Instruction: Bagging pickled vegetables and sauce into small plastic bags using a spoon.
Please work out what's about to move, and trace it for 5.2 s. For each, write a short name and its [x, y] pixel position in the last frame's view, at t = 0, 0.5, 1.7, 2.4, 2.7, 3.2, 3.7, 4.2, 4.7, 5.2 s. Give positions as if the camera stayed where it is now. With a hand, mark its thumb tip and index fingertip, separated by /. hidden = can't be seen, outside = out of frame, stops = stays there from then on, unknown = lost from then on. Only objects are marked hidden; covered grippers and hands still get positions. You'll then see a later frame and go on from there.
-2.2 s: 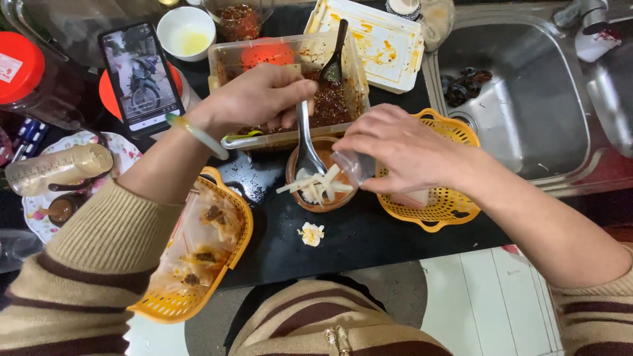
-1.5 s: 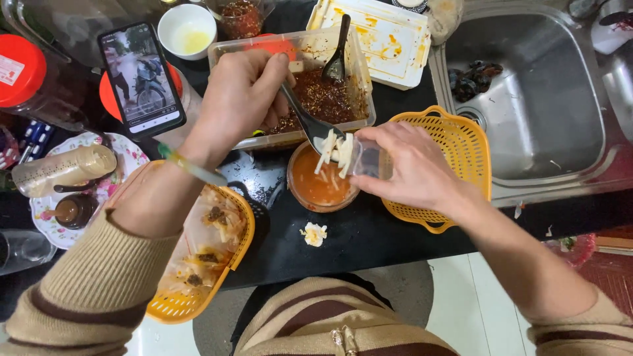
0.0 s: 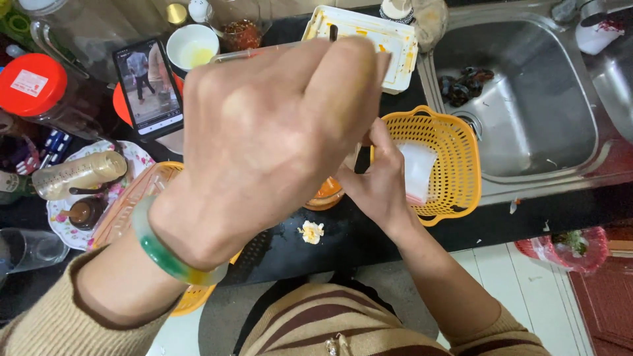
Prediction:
dark metal serving spoon: hidden [276, 81] hidden [303, 159] [301, 171] [289, 157] [297, 154] [328, 150] [339, 141] [342, 134]
small clear zip bag with vegetables: [354, 158] [362, 153] [397, 192] [384, 188] [382, 186] [368, 185] [355, 175] [355, 158] [358, 151] [359, 146]
left hand: [345, 50]/[319, 111] [223, 35]/[222, 64] [316, 148]/[313, 171] [266, 142]/[275, 149] [262, 151]/[274, 154] [232, 155]/[249, 151] [224, 184]/[242, 168] [286, 214]/[290, 193] [292, 199]/[297, 180] [291, 190]/[294, 170]
right hand: [327, 156]/[351, 140] [379, 154]/[370, 105] [412, 197]/[403, 156] [385, 201]/[385, 159] [380, 203]/[383, 155] [358, 204]/[368, 154] [337, 195]/[359, 152] [331, 175]/[359, 133] [336, 171]/[360, 143] [337, 162]/[362, 125]

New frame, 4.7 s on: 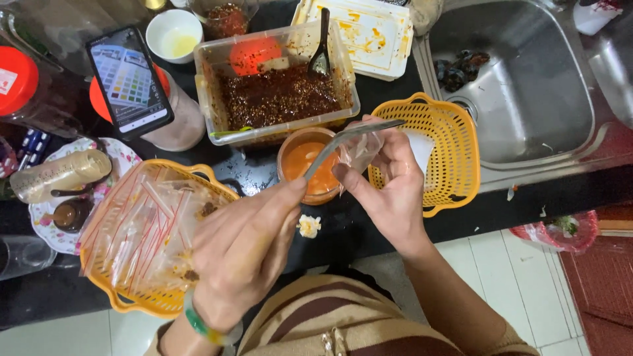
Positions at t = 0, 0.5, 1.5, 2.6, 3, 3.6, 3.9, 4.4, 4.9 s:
dark metal serving spoon: [339, 138] [342, 131] [305, 103] [293, 164] stops
small clear zip bag with vegetables: [360, 149] [360, 144] [369, 133] [405, 152] [398, 146] [379, 112] [340, 79] [306, 62] [299, 75]
small green plastic spoon: [231, 132] [231, 132] [231, 132] [253, 121] [260, 117] [249, 93] [233, 64] [258, 22] [230, 50]
left hand: [294, 207]/[299, 187] [292, 197]/[295, 176] [206, 198]/[228, 168] [241, 114]/[238, 126] [256, 108]/[256, 113] [230, 73]/[240, 85] [205, 46]/[217, 56] [218, 61]/[223, 43] [179, 48]/[199, 42]
right hand: [337, 170]/[362, 140] [339, 161]/[364, 121] [352, 154]/[379, 102] [400, 157]/[427, 121] [391, 159]/[412, 121] [368, 127]/[388, 82] [323, 101]/[340, 54] [286, 86]/[308, 30] [279, 99]/[303, 40]

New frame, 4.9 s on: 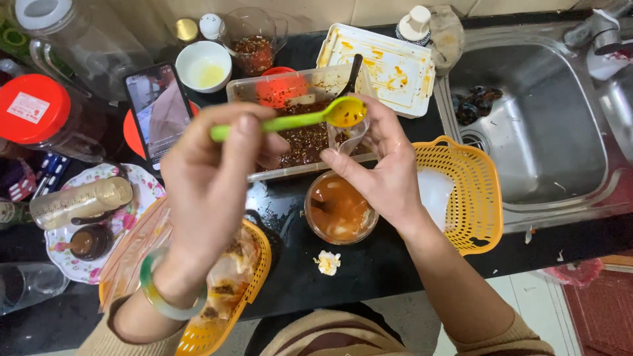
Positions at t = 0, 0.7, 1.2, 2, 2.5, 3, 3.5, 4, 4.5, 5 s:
small clear zip bag with vegetables: [347, 133] [347, 163] [297, 188] [237, 293] [197, 277] hidden hidden hidden hidden hidden
small green plastic spoon: [295, 121] hidden hidden [264, 164] stops
left hand: [251, 123]/[268, 114] [287, 158]/[269, 162] [302, 203]/[285, 181] [241, 284]/[239, 285] [193, 277]/[186, 269] [123, 146]/[131, 129] [78, 160]/[90, 154] [221, 294]/[244, 271] [217, 249]/[231, 231] [258, 291]/[271, 283]
right hand: [326, 155]/[353, 100] [344, 179]/[357, 123] [304, 223]/[316, 149] [249, 276]/[250, 273] [245, 279]/[234, 265] [270, 303]/[265, 298] [283, 284]/[278, 279] [229, 260]/[223, 249] [363, 288]/[348, 284] [421, 222]/[424, 225]

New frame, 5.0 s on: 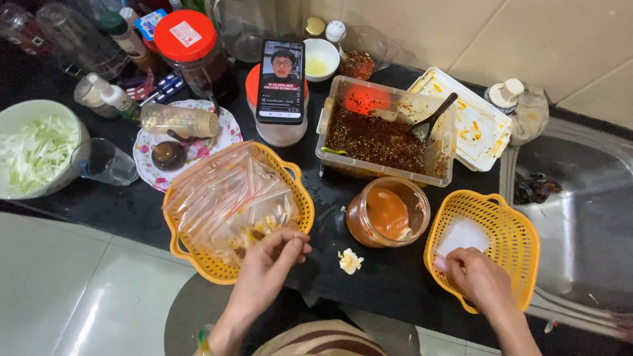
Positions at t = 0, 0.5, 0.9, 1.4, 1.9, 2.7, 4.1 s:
small empty clear zip bag: [461, 243] [462, 252] [470, 281] [416, 286] [392, 285] [399, 290] [392, 325]
left hand: [298, 241]/[308, 241] [329, 247]/[339, 246] [412, 292]/[424, 279] [399, 300]/[406, 297] [385, 289]/[390, 288] [383, 321]/[400, 301] [393, 318]/[382, 315]
right hand: [448, 261]/[448, 266] [476, 259]/[473, 255] [488, 286]/[488, 287] [418, 301]/[417, 300] [402, 293]/[400, 290] [415, 315]/[418, 331] [384, 341]/[374, 298]

